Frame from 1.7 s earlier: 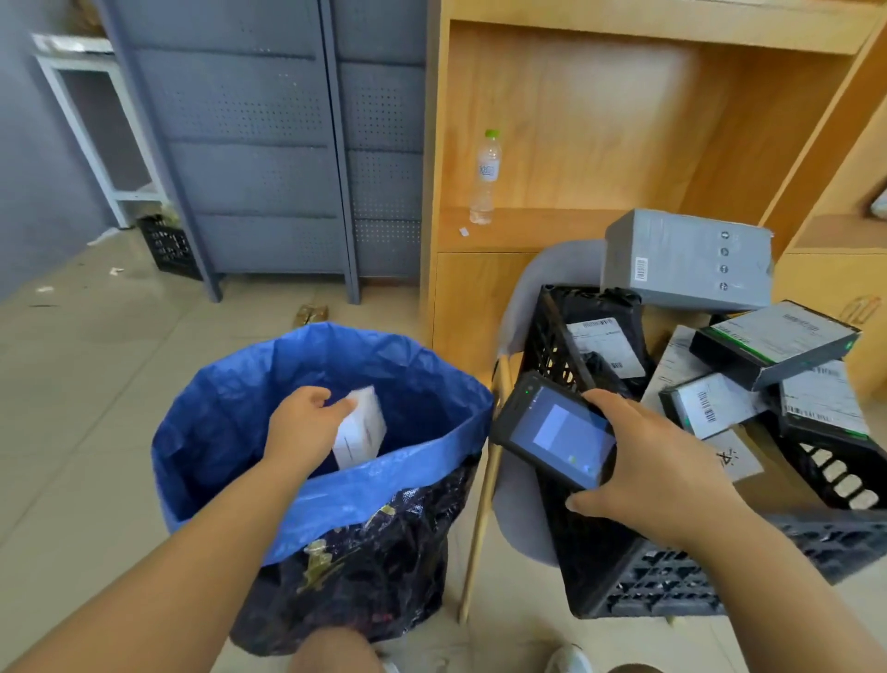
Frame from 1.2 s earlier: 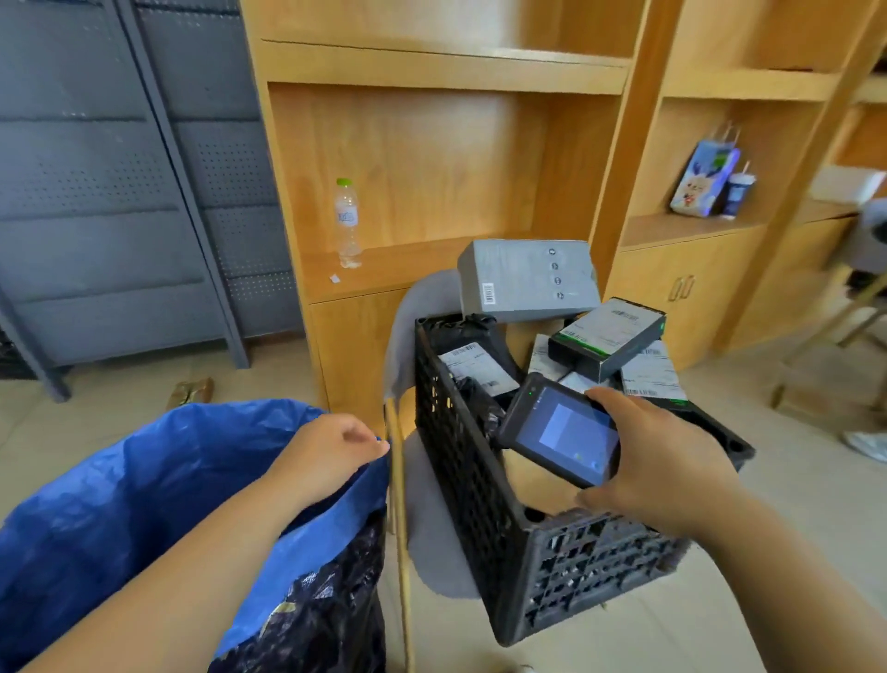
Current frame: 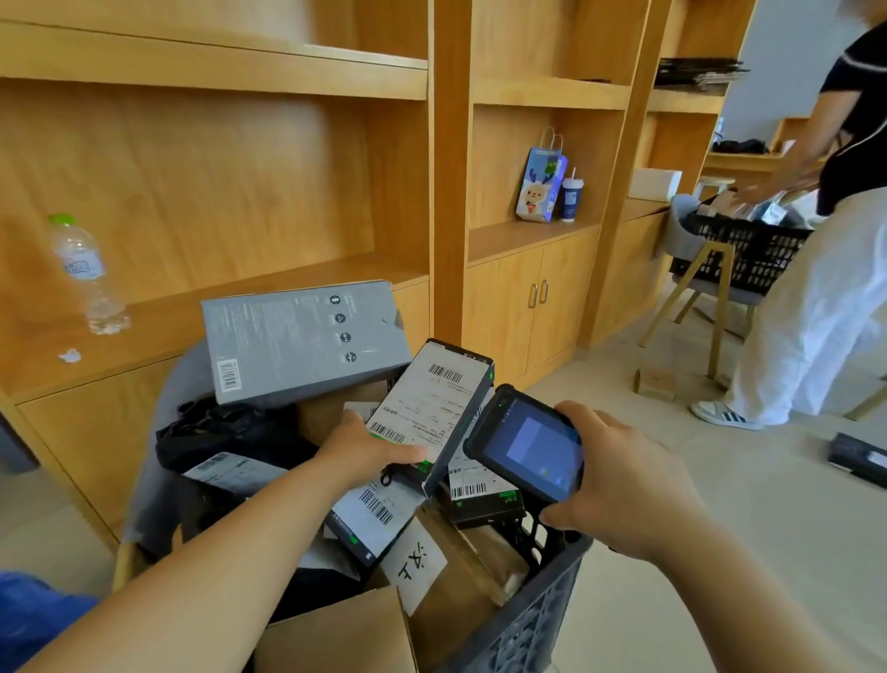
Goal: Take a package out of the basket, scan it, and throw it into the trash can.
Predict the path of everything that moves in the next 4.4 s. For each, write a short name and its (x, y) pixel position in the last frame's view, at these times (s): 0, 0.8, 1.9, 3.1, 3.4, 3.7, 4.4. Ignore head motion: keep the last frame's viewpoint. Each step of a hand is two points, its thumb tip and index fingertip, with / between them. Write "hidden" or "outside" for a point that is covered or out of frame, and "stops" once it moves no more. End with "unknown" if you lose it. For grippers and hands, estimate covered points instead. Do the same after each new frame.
handheld barcode scanner: (529, 444) (498, 596) outside (380, 632) (545, 527) (589, 490) (599, 510)
wide black box with green stripe: (430, 409) (259, 517) outside hidden hidden hidden hidden
slim black box with white label: (480, 476) (480, 476) (480, 476) (480, 476) (480, 476) (475, 454) (472, 433)
left hand: (426, 453)/(383, 427) (240, 585)/(219, 538) outside outside (396, 544)/(382, 534) (479, 492)/(424, 496) (462, 476)/(447, 466)
right hand: (535, 510)/(549, 404) outside/(532, 529) outside outside/(417, 569) (550, 626)/(572, 491) (591, 568)/(615, 464) (605, 589)/(625, 487)

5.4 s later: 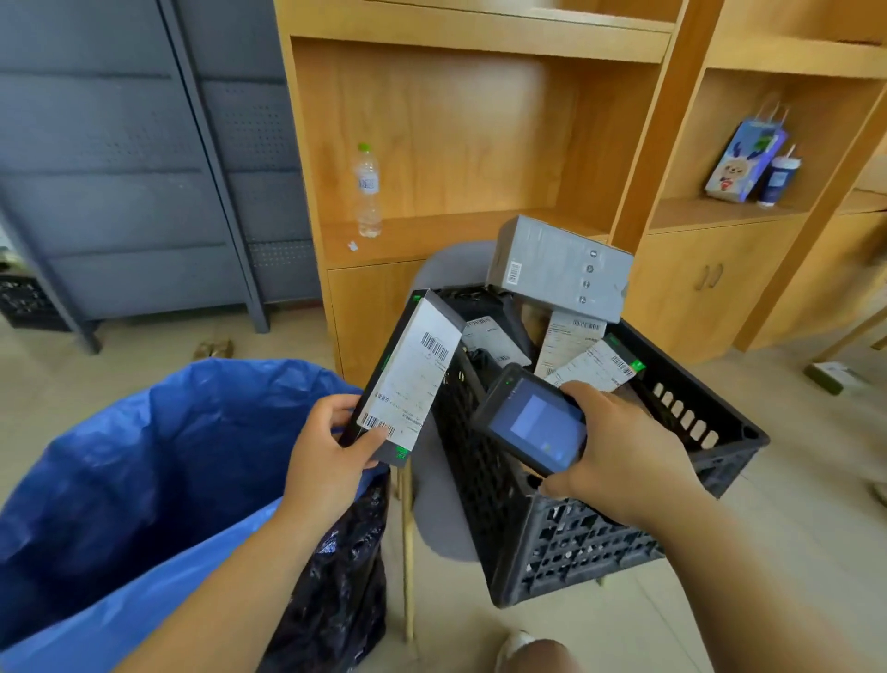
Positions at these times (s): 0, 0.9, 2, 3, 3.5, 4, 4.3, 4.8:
handheld barcode scanner: (534, 420) (433, 426) (623, 298) (699, 360) (685, 399) (706, 430) (695, 422) (681, 411)
slim black box with white label: (406, 375) (241, 462) hidden hidden hidden hidden hidden hidden
large gray box: (561, 269) (561, 269) (558, 270) (554, 362) (546, 394) (564, 378) (550, 340) (516, 335)
left hand: (384, 427)/(367, 402) (234, 453)/(214, 439) (521, 245)/(479, 235) (526, 406)/(554, 338) (536, 372)/(495, 376) (527, 397)/(506, 387) (514, 403)/(461, 354) (485, 397)/(461, 349)
right hand: (535, 485)/(556, 392) (436, 486)/(457, 388) (623, 335)/(642, 281) (681, 411)/(723, 349) (664, 453)/(717, 380) (675, 479)/(743, 417) (668, 481)/(732, 408) (669, 469)/(720, 386)

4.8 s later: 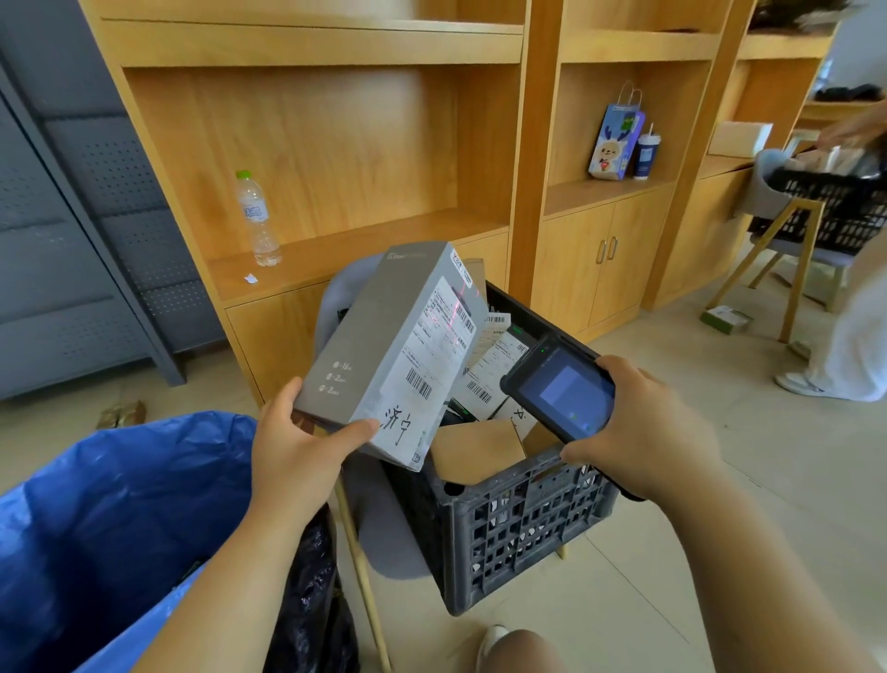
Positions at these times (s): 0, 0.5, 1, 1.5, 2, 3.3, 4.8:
handheld barcode scanner: (563, 391) (544, 394) (526, 427) (511, 430) (504, 442) (403, 426) (518, 334)
large gray box: (398, 350) (327, 347) (307, 348) (294, 352) (279, 353) hidden hidden
long black plastic-wrapped parcel: (389, 336) (389, 336) (389, 336) (389, 336) (389, 336) (389, 336) (395, 319)
left hand: (378, 419)/(334, 379) (347, 419)/(300, 380) (334, 409)/(291, 383) (321, 410)/(276, 389) (305, 411)/(255, 387) (199, 526)/(177, 528) (378, 304)/(370, 291)
right hand: (559, 449)/(592, 361) (538, 456)/(578, 364) (543, 497)/(542, 396) (529, 501)/(524, 395) (525, 510)/(513, 400) (412, 490)/(419, 389) (524, 373)/(535, 307)

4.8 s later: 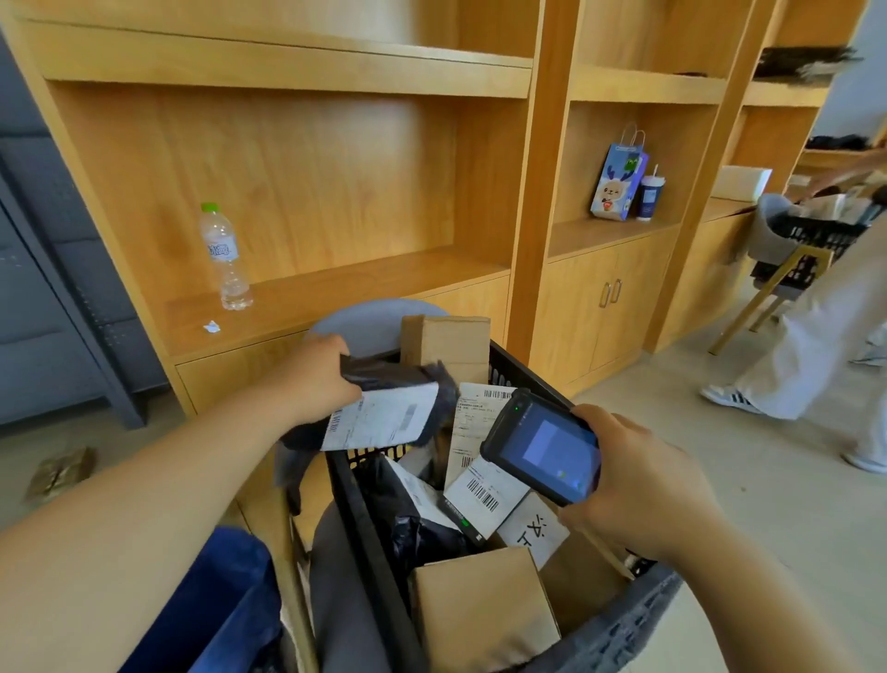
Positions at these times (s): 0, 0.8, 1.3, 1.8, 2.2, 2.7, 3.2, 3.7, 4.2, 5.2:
handheld barcode scanner: (545, 448) (521, 569) (491, 602) (448, 617) (332, 653) (286, 668) (514, 524) (579, 501) (580, 512) (627, 581)
long black plastic-wrapped parcel: (377, 409) (260, 552) (172, 612) (100, 642) outside hidden hidden hidden hidden hidden
flat black plastic mailer: (412, 511) (412, 511) (412, 511) (412, 511) (412, 511) (412, 511) (412, 511) (422, 515) (430, 531) (424, 570)
left hand: (355, 387)/(346, 370) (253, 521)/(224, 499) (194, 565)/(160, 533) (143, 594)/(107, 560) outside outside (327, 529)/(322, 522) (420, 491)/(383, 462) (408, 478)/(413, 488) (371, 541)/(356, 538)
right hand: (554, 510)/(566, 410) outside/(557, 517) outside/(525, 554) outside/(490, 594) outside/(369, 576) outside/(321, 585) (519, 619)/(543, 487) (586, 568)/(600, 458) (587, 581)/(603, 473) outside/(666, 530)

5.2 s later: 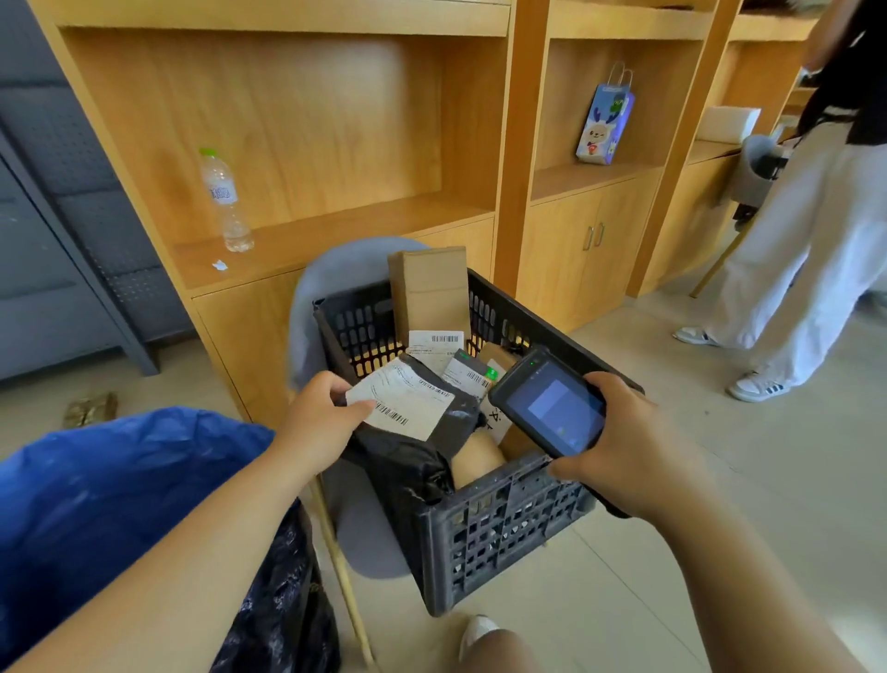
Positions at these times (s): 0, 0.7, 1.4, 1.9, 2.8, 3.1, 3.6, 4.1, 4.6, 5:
handheld barcode scanner: (550, 404) (526, 431) (522, 437) (458, 427) (391, 429) (506, 383) (569, 361) (564, 376) (552, 397) (527, 434)
flat black plastic mailer: (409, 413) (386, 399) (388, 355) (278, 392) hidden hidden hidden hidden hidden hidden
slim black box with green corner: (470, 376) (470, 376) (470, 376) (470, 376) (470, 376) (470, 376) (454, 399) (460, 393) (423, 351) (396, 358)
left hand: (369, 397)/(358, 395) (352, 416)/(348, 409) (356, 384)/(346, 391) (257, 409)/(252, 411) (201, 479)/(190, 501) (363, 378)/(361, 384) (456, 399)/(452, 378) (451, 386)/(450, 368) (399, 345)/(373, 287) (364, 348)/(341, 325)
right hand: (545, 467)/(581, 372) (525, 502)/(549, 402) (535, 505)/(534, 391) (470, 498)/(476, 381) (400, 499)/(405, 389) (511, 444)/(522, 348) (572, 404)/(586, 340) (565, 413)/(583, 347) (557, 444)/(571, 360) (541, 484)/(544, 396)

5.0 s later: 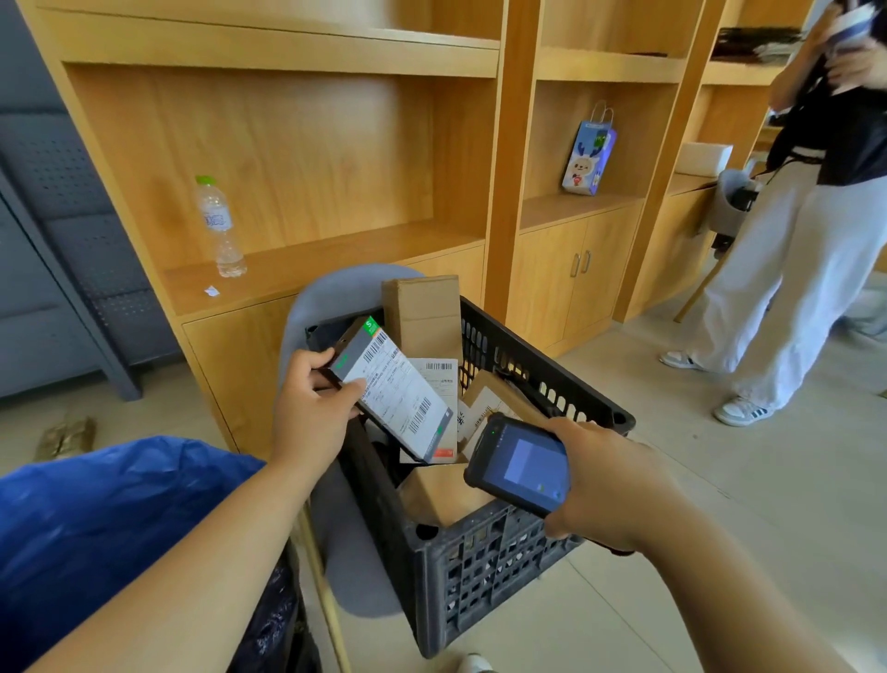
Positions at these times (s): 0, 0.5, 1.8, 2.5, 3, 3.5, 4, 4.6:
handheld barcode scanner: (523, 466) (528, 472) (341, 493) (536, 380) (548, 387) (535, 403) (513, 439) (496, 457)
white box with red mark: (437, 395) (437, 395) (437, 395) (429, 409) (426, 418) (438, 422) (383, 376) (347, 380)
left hand: (359, 379)/(337, 357) (356, 380)/(330, 360) (150, 570)/(140, 570) (425, 396)/(422, 370) (433, 394)/(421, 371) (426, 412)/(428, 377) (363, 386)/(334, 356) (318, 396)/(282, 365)
right hand: (538, 518)/(539, 428) (540, 530)/(544, 438) (347, 570)/(362, 460) (542, 425)/(553, 363) (549, 422)/(562, 363) (537, 446)/(553, 372) (519, 492)/(536, 411) (505, 520)/(518, 428)

